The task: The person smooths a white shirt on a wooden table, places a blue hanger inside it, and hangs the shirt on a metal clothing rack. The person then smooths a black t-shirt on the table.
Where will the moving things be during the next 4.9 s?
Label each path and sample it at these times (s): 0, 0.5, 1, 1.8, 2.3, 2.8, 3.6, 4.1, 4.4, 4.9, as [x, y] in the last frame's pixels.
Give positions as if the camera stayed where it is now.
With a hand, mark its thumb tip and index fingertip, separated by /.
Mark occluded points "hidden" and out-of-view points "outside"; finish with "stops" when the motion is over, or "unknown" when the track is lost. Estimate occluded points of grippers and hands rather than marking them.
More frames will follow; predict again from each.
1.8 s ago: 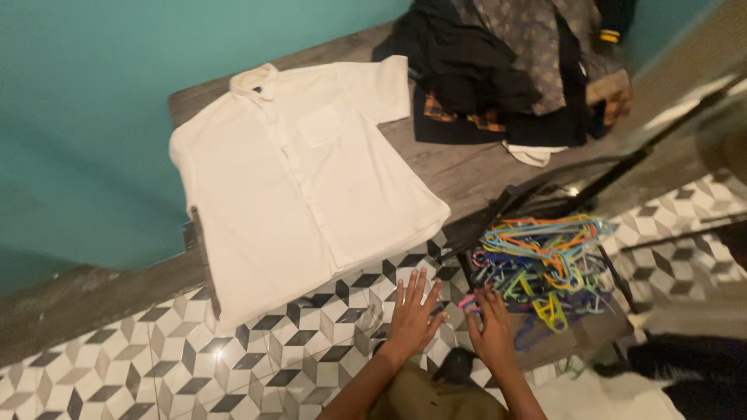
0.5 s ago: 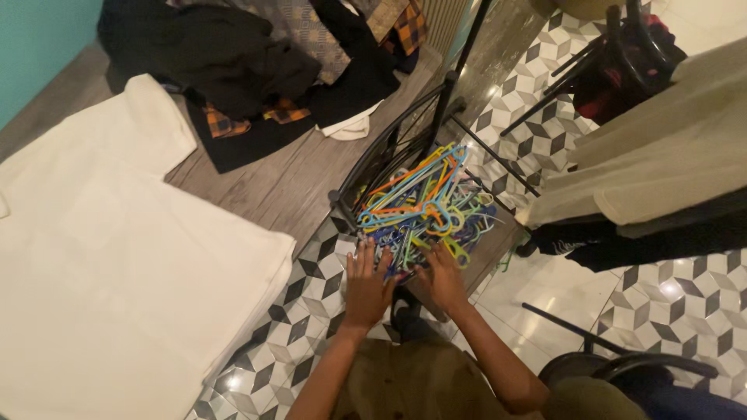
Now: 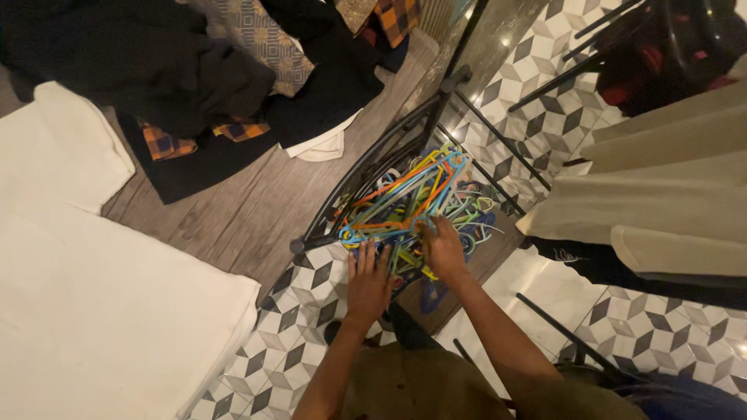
white short-sleeved shirt: [82, 297] [82, 297] [82, 297] [82, 297] [82, 297] [82, 297] [82, 297] [82, 297] [91, 312] [83, 330]
light blue plastic hanger: [406, 204] [415, 206] [415, 213] [383, 333] outside outside [146, 402] [127, 368] [131, 365] [147, 384]
left hand: [395, 276]/[385, 246] [397, 270]/[387, 241] [396, 272]/[385, 242] [324, 380]/[318, 363] outside outside outside outside outside outside
right hand: [423, 241]/[422, 226] [431, 230]/[424, 220] [432, 230]/[427, 221] [376, 321]/[378, 314] outside/[279, 405] outside [172, 398]/[143, 360] [146, 363]/[123, 322] [153, 364]/[136, 320] [174, 382]/[152, 338]

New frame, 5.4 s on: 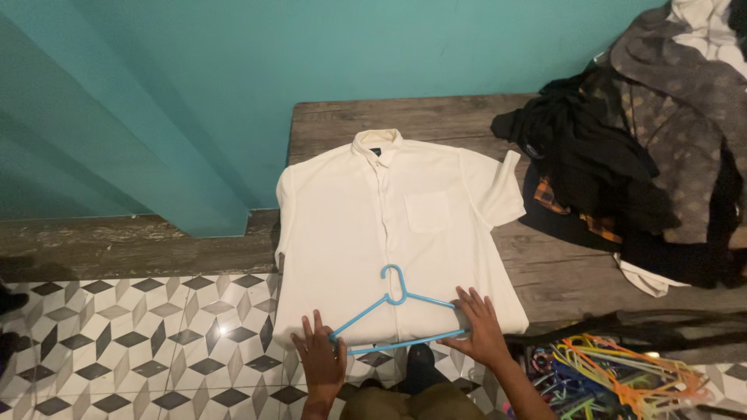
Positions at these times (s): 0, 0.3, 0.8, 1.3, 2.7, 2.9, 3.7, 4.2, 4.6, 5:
white short-sleeved shirt: [388, 243] [385, 236] [385, 236] [382, 240] [388, 272] [383, 276] [383, 276] [383, 276] [382, 276] [384, 270]
light blue plastic hanger: [398, 320] [397, 307] [385, 227] [381, 229] [381, 251] [377, 223] [367, 186] [341, 189] [327, 192] [324, 195]
left hand: [341, 339]/[330, 329] [339, 318]/[321, 300] [335, 239]/[321, 223] [331, 241]/[323, 235] [328, 262]/[320, 255] [324, 234]/[319, 223] [318, 194]/[316, 198] [291, 198]/[290, 202] [281, 207]/[281, 215] [276, 210]/[274, 216]
right hand: [438, 342]/[454, 302] [439, 327]/[457, 283] [419, 247]/[435, 214] [413, 246]/[428, 219] [418, 269]/[433, 237] [414, 242]/[427, 210] [404, 197]/[420, 167] [403, 183]/[404, 176] [386, 185]/[381, 174] [401, 180]/[397, 173]

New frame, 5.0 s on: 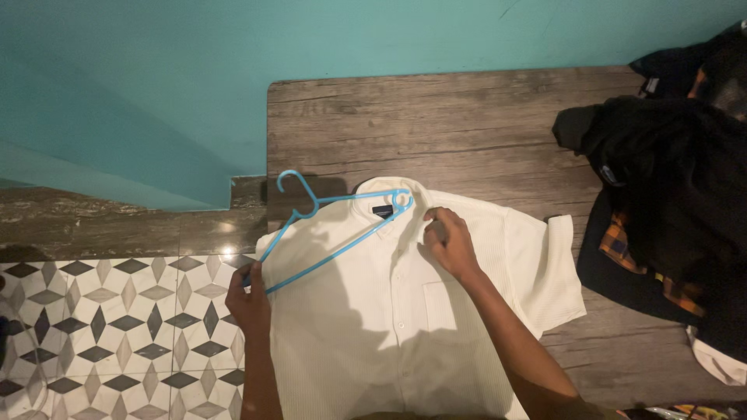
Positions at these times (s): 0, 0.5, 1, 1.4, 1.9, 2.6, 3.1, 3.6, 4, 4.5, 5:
light blue plastic hanger: [322, 231] [347, 239] [388, 231] [399, 231] [398, 233] [408, 233] stops
left hand: [256, 266]/[256, 267] [283, 257]/[278, 256] [329, 239]/[325, 242] [350, 233]/[345, 237] [347, 236]/[343, 239] [352, 234]/[346, 231] [362, 235]/[356, 234] [331, 226]/[343, 228] [389, 234]/[375, 248] [340, 240]/[343, 239] [324, 239]/[330, 238]
right hand: [432, 232]/[428, 219] [431, 231]/[427, 219] [428, 228]/[425, 219] [426, 229]/[423, 217] [434, 214]/[435, 190] [432, 206]/[435, 195] [403, 224]/[404, 213] [406, 221]/[406, 214] [407, 221]/[407, 213] [409, 218]/[408, 212] [417, 219]/[408, 207]

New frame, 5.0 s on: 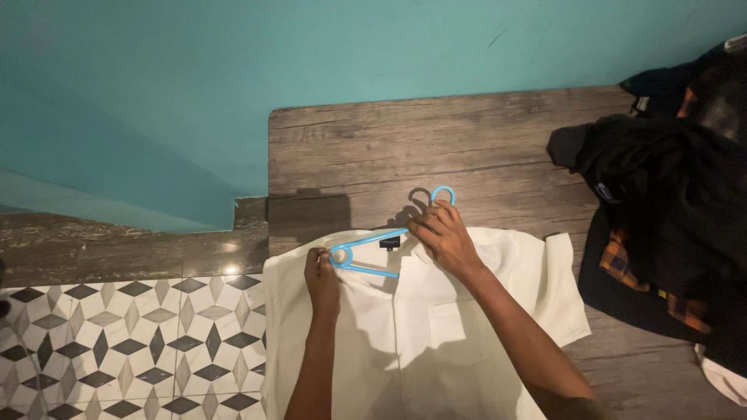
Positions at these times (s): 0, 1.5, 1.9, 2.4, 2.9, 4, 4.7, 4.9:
light blue plastic hanger: [411, 247] [418, 255] [399, 245] [390, 235] [390, 234] [391, 234] [389, 227] [389, 227]
left hand: [326, 255]/[332, 254] [356, 235]/[350, 228] [368, 227]/[359, 221] [371, 231]/[354, 220] [367, 207]/[357, 202] [379, 223]/[372, 215] [357, 261]/[369, 243] [367, 254]/[368, 244]
right hand: [417, 235]/[408, 224] [417, 250]/[398, 239] [386, 234]/[380, 228] [396, 210]/[397, 197] [421, 201]/[423, 199] [431, 216]/[431, 210] [420, 253]/[407, 233] [421, 249]/[415, 239]

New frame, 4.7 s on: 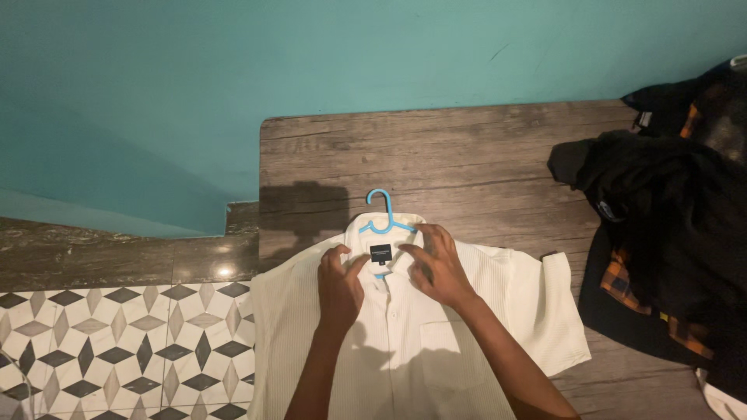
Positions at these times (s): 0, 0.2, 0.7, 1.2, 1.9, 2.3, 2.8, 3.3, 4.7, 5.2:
white short-sleeved shirt: [392, 341] [395, 341] [393, 340] [393, 336] [397, 335] [397, 337] [396, 334] [399, 360] outside outside
light blue plastic hanger: [386, 247] [386, 247] [386, 247] [386, 247] [386, 247] [386, 247] [386, 247] [398, 264] outside outside
left hand: [352, 276]/[365, 258] [362, 269]/[364, 259] [380, 253]/[374, 234] [382, 275]/[373, 250] [382, 270]/[362, 245] [381, 270]/[361, 244] [375, 277]/[353, 250] [343, 282]/[303, 262] outside outside
right hand: [416, 269]/[404, 248] [417, 265]/[412, 255] [396, 255]/[392, 238] [399, 234]/[403, 217] [411, 219]/[418, 208] [428, 235]/[433, 220] [431, 227]/[439, 218] [448, 252]/[458, 246] outside outside

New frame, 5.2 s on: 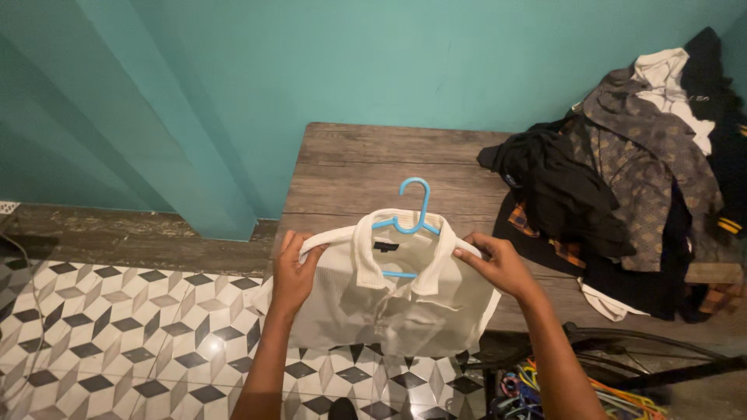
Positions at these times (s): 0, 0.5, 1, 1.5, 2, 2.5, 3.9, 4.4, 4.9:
white short-sleeved shirt: [388, 308] [429, 322] [429, 321] [440, 347] [417, 333] [431, 338] [426, 355] [426, 366] [441, 374]
light blue plastic hanger: [404, 249] [431, 252] [444, 247] [441, 268] [420, 256] [431, 264] [435, 283] [444, 297] [472, 315]
left hand: [324, 244]/[319, 241] [332, 270]/[317, 253] [298, 248]/[301, 246] [371, 269]/[368, 259] [349, 262]/[344, 255] [361, 268]/[358, 260] [380, 276]/[376, 266] [388, 287]/[382, 279] [386, 295]/[381, 287]
right hand: [456, 253]/[460, 252] [494, 253]/[506, 253] [516, 254]/[527, 251] [512, 268]/[519, 259] [540, 283]/[540, 281] [550, 268]/[554, 253] [504, 280]/[507, 274] [504, 297]/[508, 288] [539, 334]/[540, 329]

